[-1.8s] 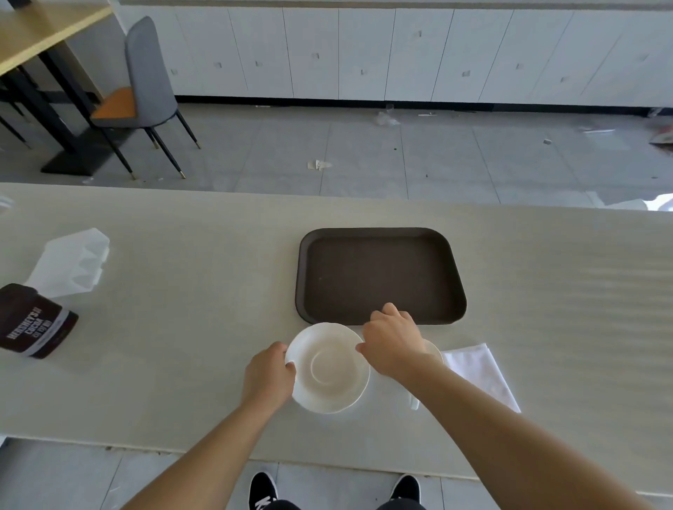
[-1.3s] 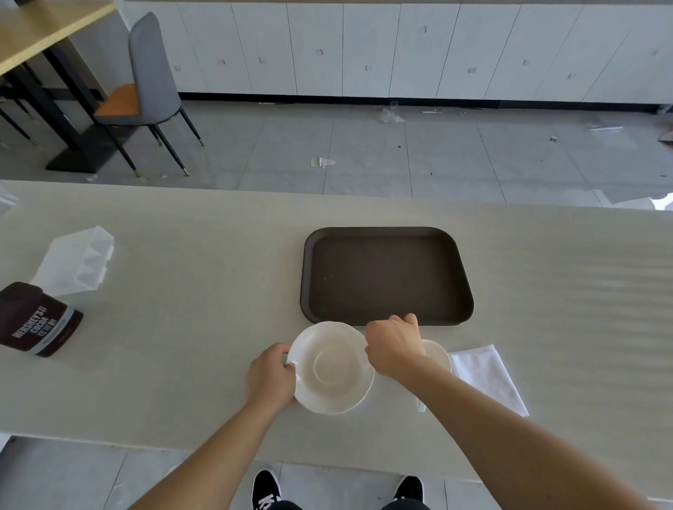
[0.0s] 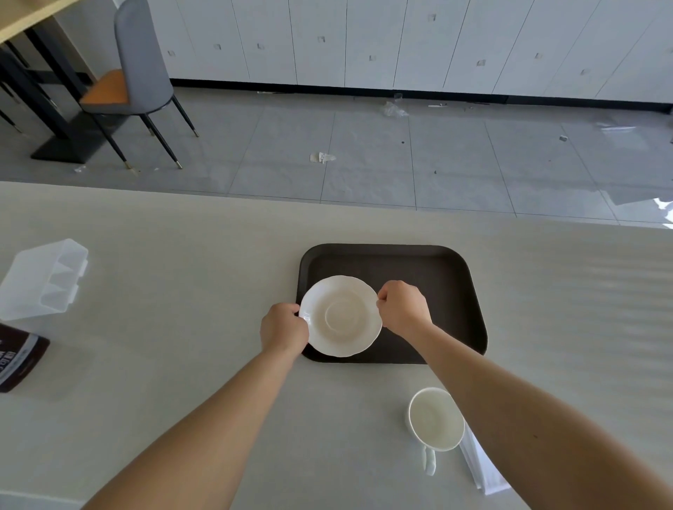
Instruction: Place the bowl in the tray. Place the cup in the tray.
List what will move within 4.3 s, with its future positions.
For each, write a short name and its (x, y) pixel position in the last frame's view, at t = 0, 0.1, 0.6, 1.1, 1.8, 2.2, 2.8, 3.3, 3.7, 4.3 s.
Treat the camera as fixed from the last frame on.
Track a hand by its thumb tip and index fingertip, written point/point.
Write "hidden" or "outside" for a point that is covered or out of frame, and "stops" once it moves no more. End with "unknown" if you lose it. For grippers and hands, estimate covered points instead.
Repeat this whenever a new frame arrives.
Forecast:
white cup with handle: (434, 420) (434, 420) (434, 420) (434, 420) (434, 420) (432, 408) (426, 315) (415, 322) stops
folded white tissue paper: (483, 463) (483, 463) (483, 463) (483, 463) (483, 463) (483, 463) (483, 463) (483, 463) (483, 463) (488, 438)
left hand: (292, 332)/(304, 325) (295, 333)/(306, 324) (294, 328)/(293, 314) (278, 355)/(273, 331) (282, 360)/(273, 336) stops
right hand: (388, 302)/(380, 306) (388, 302)/(380, 306) (389, 305)/(382, 310) (427, 324)/(423, 322) (413, 466)/(443, 480) (449, 452)/(452, 459) (459, 329)/(453, 330) (447, 328)/(443, 321) (482, 368)/(479, 352) (489, 444)/(524, 437)

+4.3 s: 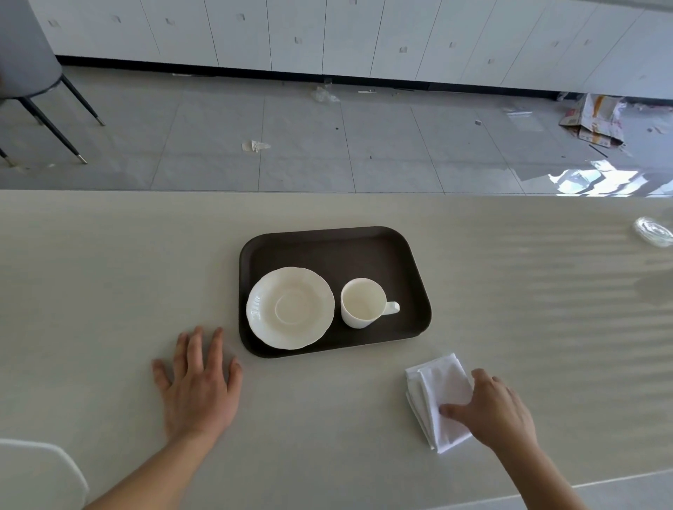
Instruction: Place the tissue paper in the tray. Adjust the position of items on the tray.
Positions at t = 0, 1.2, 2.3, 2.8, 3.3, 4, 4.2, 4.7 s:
white shallow bowl: (290, 307) (290, 307) (290, 307) (293, 309) (288, 299) (281, 273) (281, 271) (278, 268)
folded white tissue paper: (440, 402) (421, 294) (379, 291) stops
right hand: (441, 407)/(469, 394) (424, 308)/(442, 292) (316, 270)/(326, 271) (315, 276)/(327, 281) (310, 260)/(316, 268) (316, 248)/(318, 254) stops

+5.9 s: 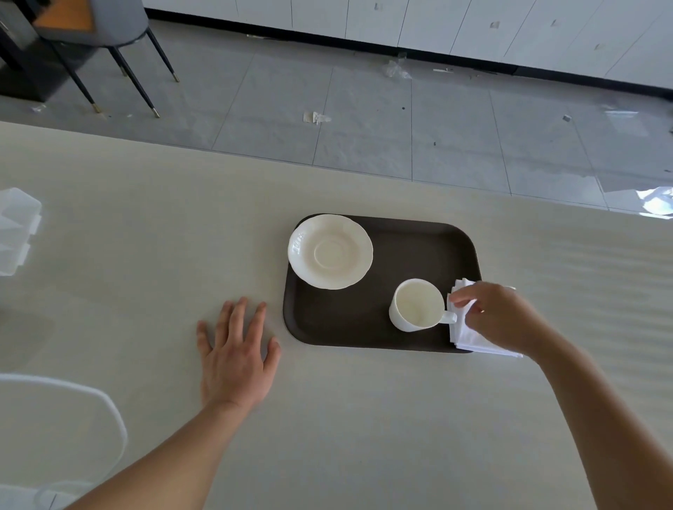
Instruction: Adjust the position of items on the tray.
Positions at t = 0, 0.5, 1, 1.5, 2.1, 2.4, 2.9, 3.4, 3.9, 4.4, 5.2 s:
white cup with handle: (416, 305) (412, 293) (406, 266) (405, 250) stops
folded white tissue paper: (478, 324) (478, 324) (478, 324) (478, 324) (478, 324) (478, 324) (478, 324) (495, 323) (470, 286) (455, 269) (449, 273)
right hand: (474, 311)/(453, 309) (441, 305)/(440, 309) (422, 284)/(423, 298) (411, 267)/(411, 281) (402, 268)/(403, 283) (399, 269)/(402, 281) (496, 311)/(495, 307) (503, 319)/(508, 325) (486, 286)/(493, 289) (471, 272)/(479, 274) (454, 299)/(468, 275)

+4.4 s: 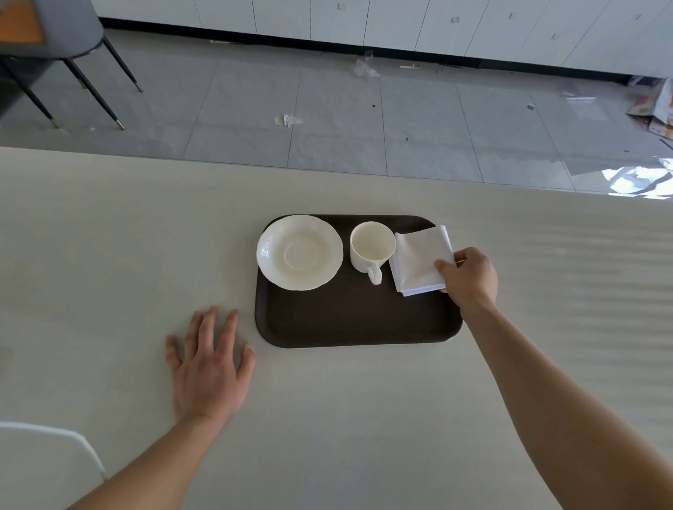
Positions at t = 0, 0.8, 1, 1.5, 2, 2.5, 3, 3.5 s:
folded white tissue paper: (422, 261) (420, 265) (418, 264) (414, 257) (412, 249) stops
right hand: (441, 262)/(449, 264) (427, 291)/(439, 266) (419, 304)/(415, 278) (417, 285)/(401, 271) (415, 274)/(399, 262) (404, 281)/(395, 254) (392, 288)/(391, 226) (391, 274)/(391, 236)

